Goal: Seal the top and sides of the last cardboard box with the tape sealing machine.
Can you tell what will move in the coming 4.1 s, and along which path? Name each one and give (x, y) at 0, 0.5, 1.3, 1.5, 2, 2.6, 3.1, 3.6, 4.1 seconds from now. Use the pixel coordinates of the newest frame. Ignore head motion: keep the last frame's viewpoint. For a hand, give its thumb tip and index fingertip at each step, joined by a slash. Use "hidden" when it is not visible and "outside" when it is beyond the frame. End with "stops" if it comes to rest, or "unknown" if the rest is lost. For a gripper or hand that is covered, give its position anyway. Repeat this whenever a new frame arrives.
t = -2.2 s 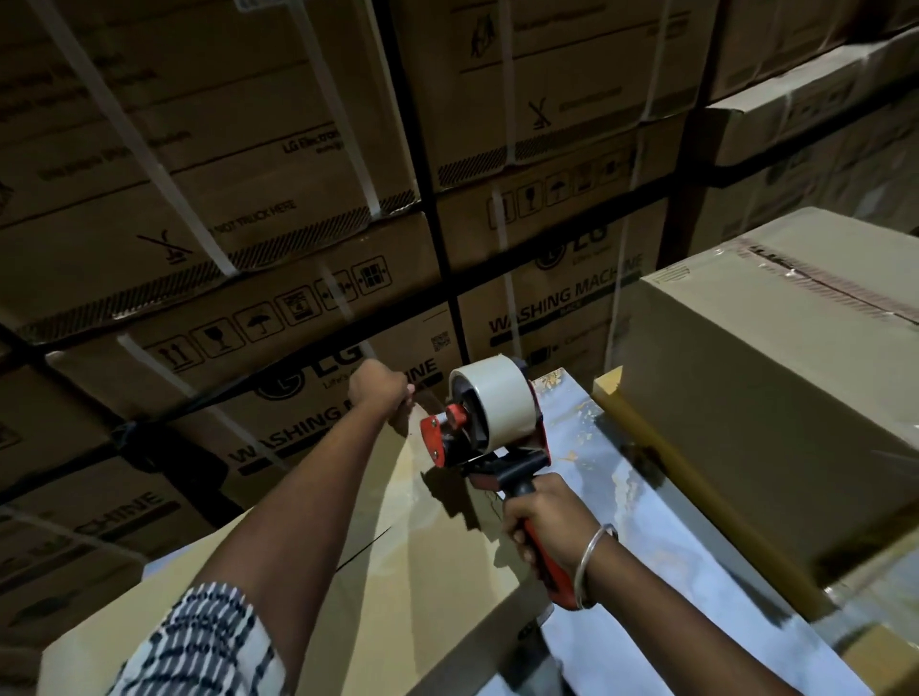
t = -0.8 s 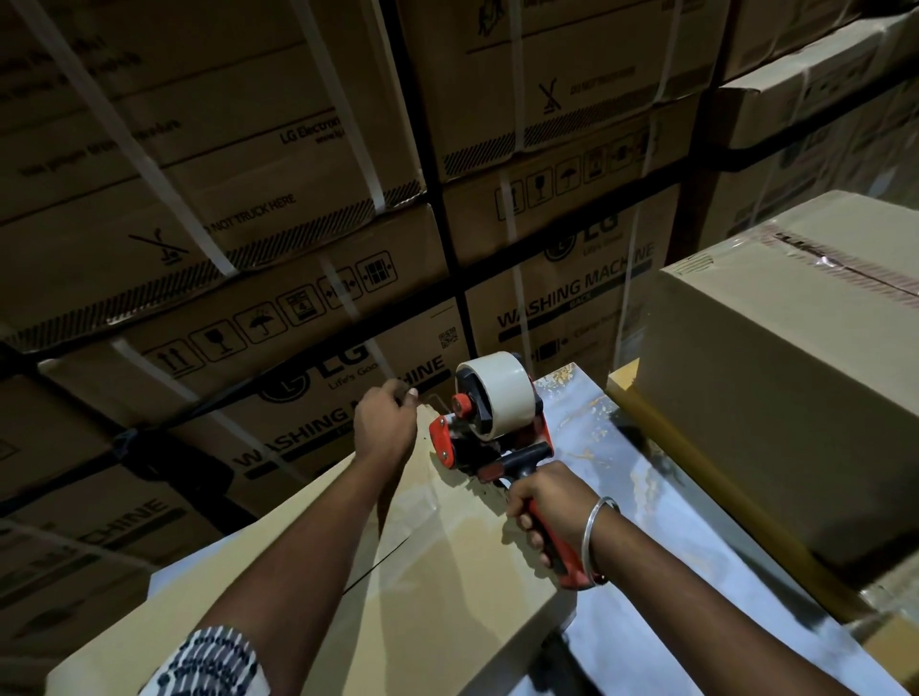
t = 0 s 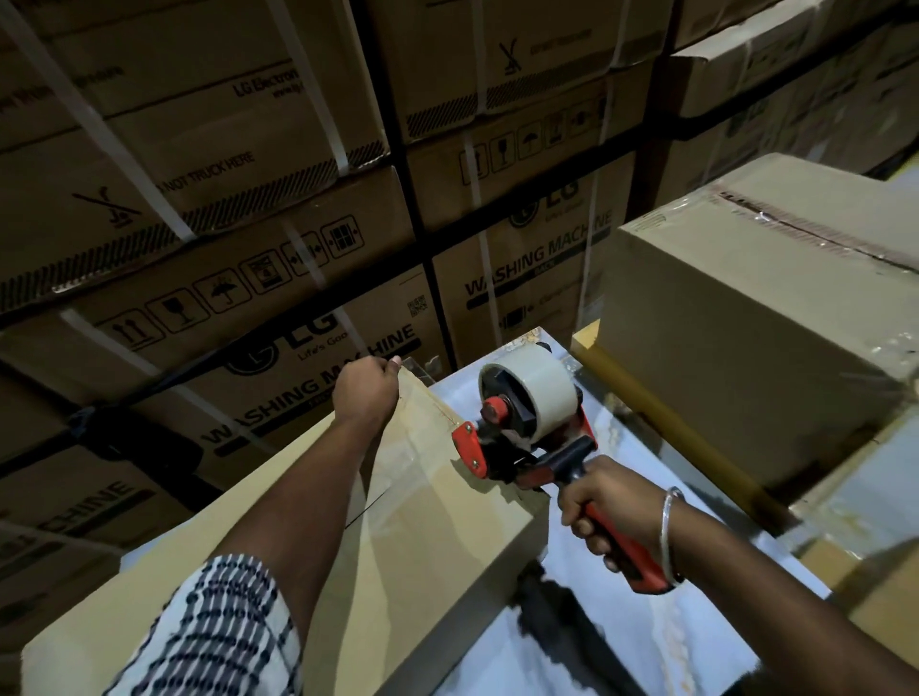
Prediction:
red and black tape dispenser: (537, 445) (536, 444) (570, 479) (571, 478) (565, 484) (579, 493) (603, 530) (597, 527) (581, 516)
long plain cardboard box with clear tape: (330, 560) (319, 563) (304, 571) (303, 578) (287, 579) (296, 588) (303, 584) (317, 570) (315, 569)
left hand: (393, 355)/(387, 382) (432, 402)/(431, 388) (433, 414)/(457, 398) (468, 432)/(468, 434) (441, 413)/(445, 413) (487, 442)/(488, 441) (485, 440)/(490, 445) (523, 469)/(519, 475) (518, 474)/(515, 477)
right hand: (563, 519)/(547, 521) (565, 526)/(580, 535) (613, 570)/(633, 551) (610, 568)/(632, 549) (607, 572)/(603, 575) (615, 578)/(617, 566) (646, 618)/(665, 597) (637, 618)/(658, 601) (621, 609)/(633, 591)

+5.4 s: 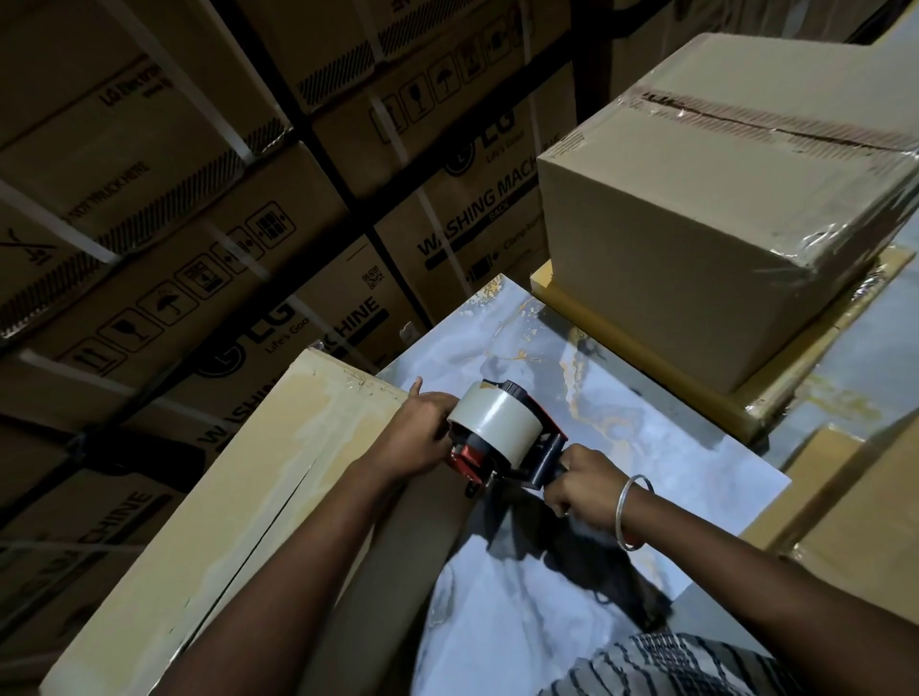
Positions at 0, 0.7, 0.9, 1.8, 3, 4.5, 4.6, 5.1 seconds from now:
red and black tape dispenser: (510, 448) (588, 419) (584, 416) (584, 430) (592, 427) stops
long plain cardboard box with clear tape: (273, 542) (280, 533) (279, 535) (296, 541) (274, 534) (315, 521) (315, 526) (314, 539)
left hand: (449, 426)/(453, 430) (455, 404)/(449, 421) (449, 409)/(450, 406) (471, 453)/(498, 392) (415, 400)/(416, 414) (373, 365)/(368, 372) (377, 365)/(372, 371) (400, 361)/(384, 376)
right hand: (548, 506)/(562, 497) (619, 452)/(629, 454) (618, 446)/(629, 447) (608, 459)/(630, 412) (455, 407)/(450, 395) (398, 425)/(424, 439) (397, 428)/(423, 442) (389, 424)/(413, 444)

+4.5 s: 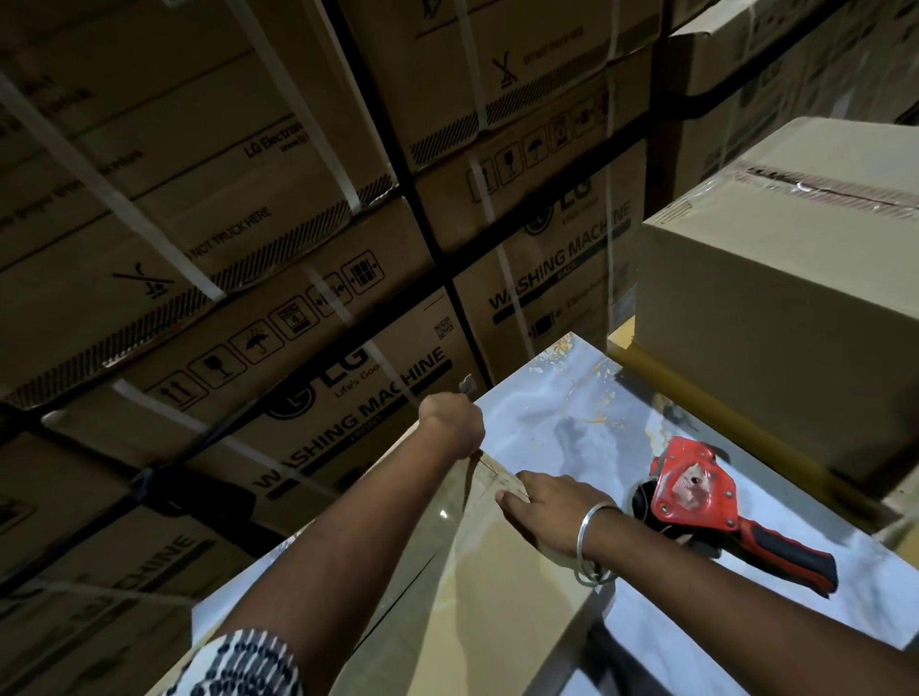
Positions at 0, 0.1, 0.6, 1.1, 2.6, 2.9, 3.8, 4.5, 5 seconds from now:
long plain cardboard box with clear tape: (409, 596) (410, 603) (409, 618) (378, 666) outside outside outside outside outside
left hand: (462, 420)/(453, 427) (467, 420)/(458, 426) (494, 418)/(471, 432) (499, 528)/(487, 481) outside outside outside outside outside
right hand: (500, 490)/(523, 508) (500, 493)/(523, 511) (491, 488)/(507, 512) (545, 487)/(526, 479) (379, 658)/(413, 558) outside/(322, 674) outside outside outside

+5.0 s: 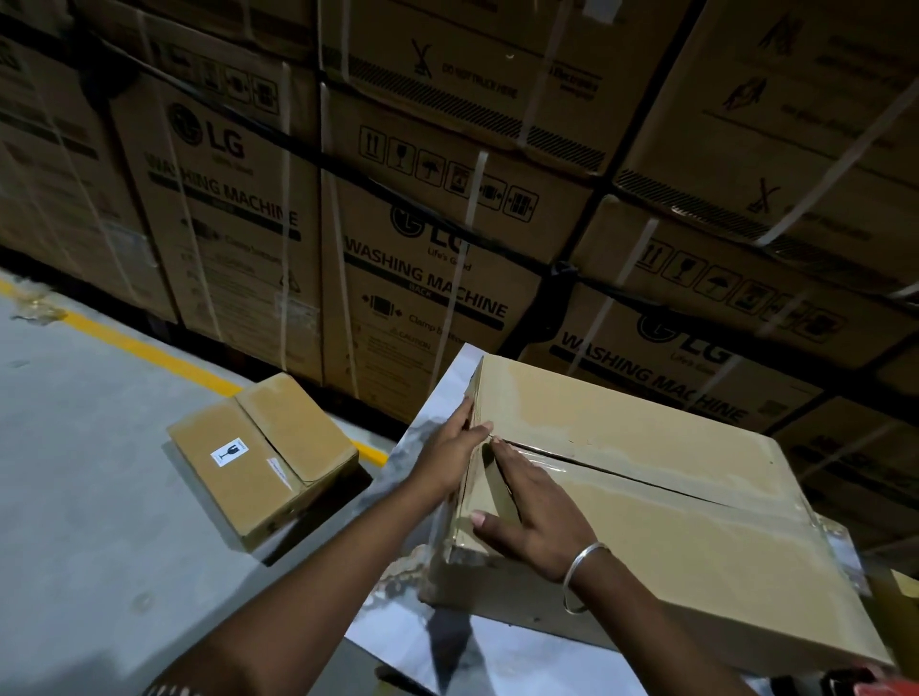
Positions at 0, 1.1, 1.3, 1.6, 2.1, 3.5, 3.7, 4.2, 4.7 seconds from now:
long plain cardboard box with clear tape: (639, 502) (638, 500) (635, 499) (634, 496) (631, 498) (597, 497) (609, 511) (637, 540) (631, 536)
left hand: (485, 427)/(478, 393) (489, 383)/(483, 373) (473, 364)/(474, 365) (479, 353)/(479, 376) (492, 352)/(486, 366) (439, 443)/(442, 460) (444, 460)/(439, 489) (501, 503)/(480, 522) (567, 501)/(552, 478)
right hand: (471, 512)/(492, 437) (527, 456)/(530, 460) (526, 456)/(530, 460) (527, 458)/(530, 462) (534, 459)/(534, 463) (603, 508)/(619, 487) (623, 540)/(631, 507) (676, 575)/(734, 571) (687, 583)/(720, 640)

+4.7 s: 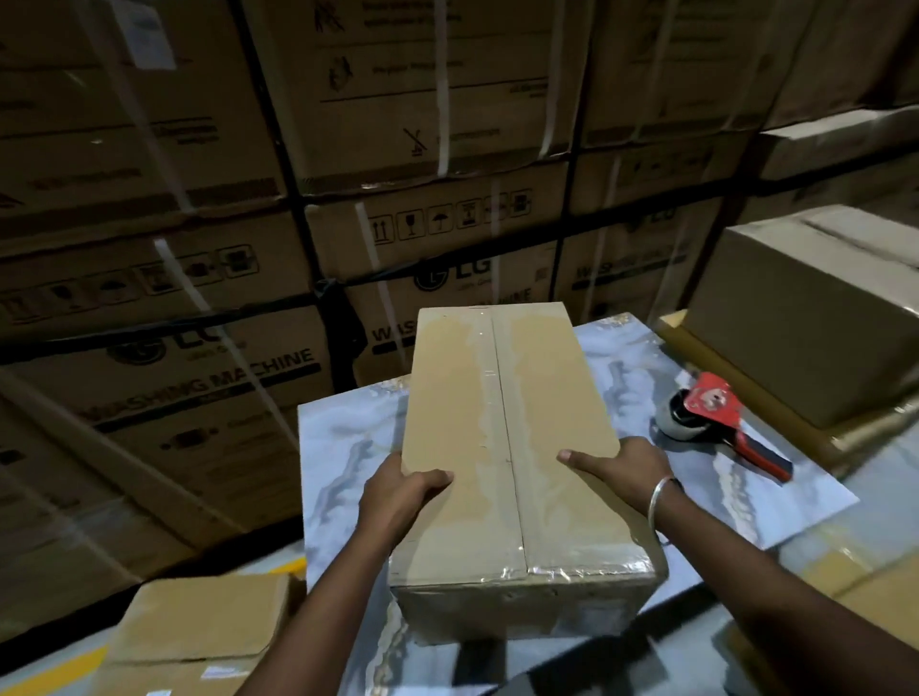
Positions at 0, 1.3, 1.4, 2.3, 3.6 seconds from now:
long plain cardboard box with clear tape: (510, 452) outside outside outside outside
left hand: (450, 472)/(432, 463) outside outside outside outside
right hand: (559, 449)/(604, 461) outside outside outside outside

